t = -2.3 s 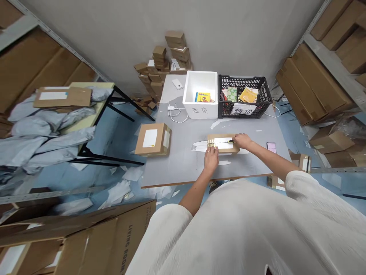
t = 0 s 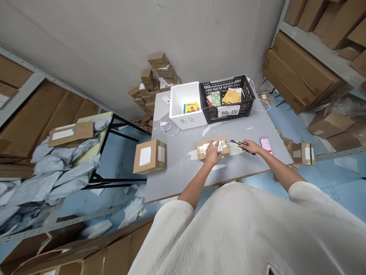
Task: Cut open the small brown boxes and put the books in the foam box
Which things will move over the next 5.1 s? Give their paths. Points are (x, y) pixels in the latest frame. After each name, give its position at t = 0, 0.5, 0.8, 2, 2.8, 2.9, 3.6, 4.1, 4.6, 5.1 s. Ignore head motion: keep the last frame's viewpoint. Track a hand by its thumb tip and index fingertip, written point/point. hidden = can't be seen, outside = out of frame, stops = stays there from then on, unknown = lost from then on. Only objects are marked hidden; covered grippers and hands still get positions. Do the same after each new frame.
black and yellow utility knife: (242, 146) (235, 146) (234, 145) (219, 138) (231, 143) (233, 142) (235, 146) (231, 145) (231, 147) (230, 149)
left hand: (221, 152)/(218, 142) (215, 147)/(217, 139) (216, 146)/(217, 137) (212, 160)/(212, 155) (221, 147)/(217, 139) (227, 148)/(219, 138) (216, 158)/(217, 145) (216, 157)/(219, 148) stops
right hand: (239, 145)/(242, 147) (236, 148)/(235, 145) (235, 147)/(234, 144) (220, 141)/(220, 139) (231, 146)/(232, 146) (233, 145)/(234, 145) (235, 145)/(236, 148) (233, 147)/(233, 147) (232, 149)/(234, 151) (231, 150)/(234, 153)

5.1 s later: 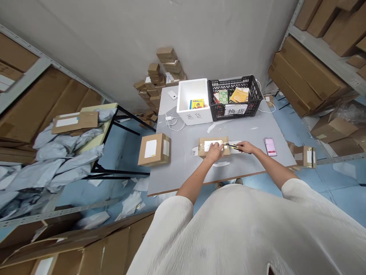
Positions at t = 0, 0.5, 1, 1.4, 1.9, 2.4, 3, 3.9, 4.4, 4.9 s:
small oblong cardboard box: (214, 147) (214, 146) (214, 146) (214, 147) (214, 146) (215, 146) (216, 142) (216, 143) (223, 144) (223, 141)
black and yellow utility knife: (235, 147) (236, 150) (238, 144) (237, 148) (241, 142) (244, 144) (247, 150) (233, 147) (242, 145) hidden
left hand: (222, 155)/(224, 146) (222, 154)/(224, 145) (219, 144)/(220, 136) (219, 145)/(220, 136) (219, 144)/(219, 136) (217, 155)/(212, 142) (210, 143)/(206, 138) (210, 145)/(204, 141) (213, 144)/(208, 138) (216, 154)/(211, 146)
right hand: (236, 148)/(238, 151) (236, 151)/(239, 153) (239, 145)/(239, 146) (238, 150)/(236, 146) (243, 145)/(242, 140) (245, 147)/(245, 145) (247, 152)/(248, 151) (231, 145)/(234, 146) (240, 143)/(242, 144) unknown

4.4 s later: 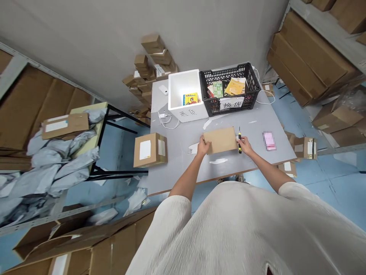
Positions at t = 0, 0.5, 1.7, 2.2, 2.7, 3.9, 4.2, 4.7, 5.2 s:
black and yellow utility knife: (240, 141) hidden (239, 130) (222, 137) (220, 135) (248, 134) (248, 139) (246, 138) (243, 135)
left hand: (210, 141)/(204, 136) (214, 151)/(208, 144) (212, 150)/(213, 144) (212, 153)/(215, 143) (212, 153)/(215, 143) (226, 146)/(228, 140) (231, 146)/(231, 139) stops

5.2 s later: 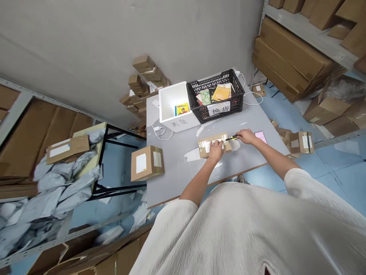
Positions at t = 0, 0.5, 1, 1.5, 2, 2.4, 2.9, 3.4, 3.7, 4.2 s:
small oblong cardboard box: (214, 145) (214, 145) (214, 145) (214, 144) (215, 144) (214, 144) (215, 144) (216, 143) (219, 138) (220, 137)
black and yellow utility knife: (234, 137) (236, 141) (242, 145) (236, 143) (237, 141) (241, 136) (228, 134) (221, 134) (229, 131) (231, 138)
left hand: (223, 151)/(223, 142) (224, 152)/(223, 143) (223, 148)/(222, 137) (219, 141)/(220, 136) (220, 142)/(219, 131) (219, 141)/(219, 133) (218, 148)/(215, 140) (209, 153)/(205, 147) (214, 145)/(208, 136) (220, 140)/(213, 129)
right hand: (238, 136)/(235, 136) (238, 141)/(238, 144) (243, 145)/(243, 145) (238, 145)/(236, 142) (238, 143)/(236, 139) (241, 139)/(240, 135) (230, 136)/(229, 133) (223, 136)/(223, 135) (230, 133)/(231, 132) (229, 139)/(231, 140)

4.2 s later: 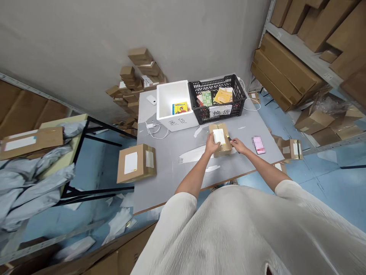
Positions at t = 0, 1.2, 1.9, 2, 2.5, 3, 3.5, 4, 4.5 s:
small oblong cardboard box: (220, 140) (212, 147) (211, 149) stops
black and yellow utility knife: (231, 141) (229, 146) (235, 146) (234, 146) (234, 148) (234, 152) (234, 147) (233, 150) (240, 142)
left hand: (220, 142)/(214, 131) (214, 157)/(219, 144) (219, 157)/(222, 148) (219, 157)/(222, 148) (219, 157)/(222, 149) (219, 156)/(222, 148) (216, 147)/(218, 138) (217, 147)/(218, 138) (217, 150)/(216, 140)
right hand: (229, 141)/(231, 143) (229, 143)/(228, 146) (236, 147)/(236, 147) (235, 146)/(234, 146) (236, 149)/(238, 152) (235, 152)/(237, 154) (238, 148)/(236, 148) (236, 152)/(234, 147) (242, 146)/(242, 141)

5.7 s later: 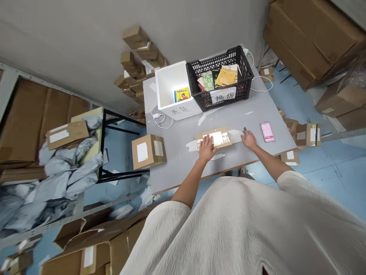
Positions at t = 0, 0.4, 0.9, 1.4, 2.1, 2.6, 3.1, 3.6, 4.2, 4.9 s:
left hand: (217, 147)/(213, 136) (209, 145)/(206, 136) (208, 145)/(194, 135) (207, 146)/(201, 137) (208, 156)/(214, 145) (204, 155)/(198, 143) (207, 153)/(203, 132) (206, 154)/(201, 133) (201, 156)/(195, 135) (203, 157)/(195, 136)
right hand: (241, 135)/(242, 132) (227, 139)/(227, 129) (227, 133)/(228, 123) (222, 128)/(223, 123) (219, 137)/(221, 124) (221, 138)/(221, 124) (228, 132)/(228, 121) (232, 135)/(231, 131) (222, 133)/(220, 126) (206, 153)/(202, 150)

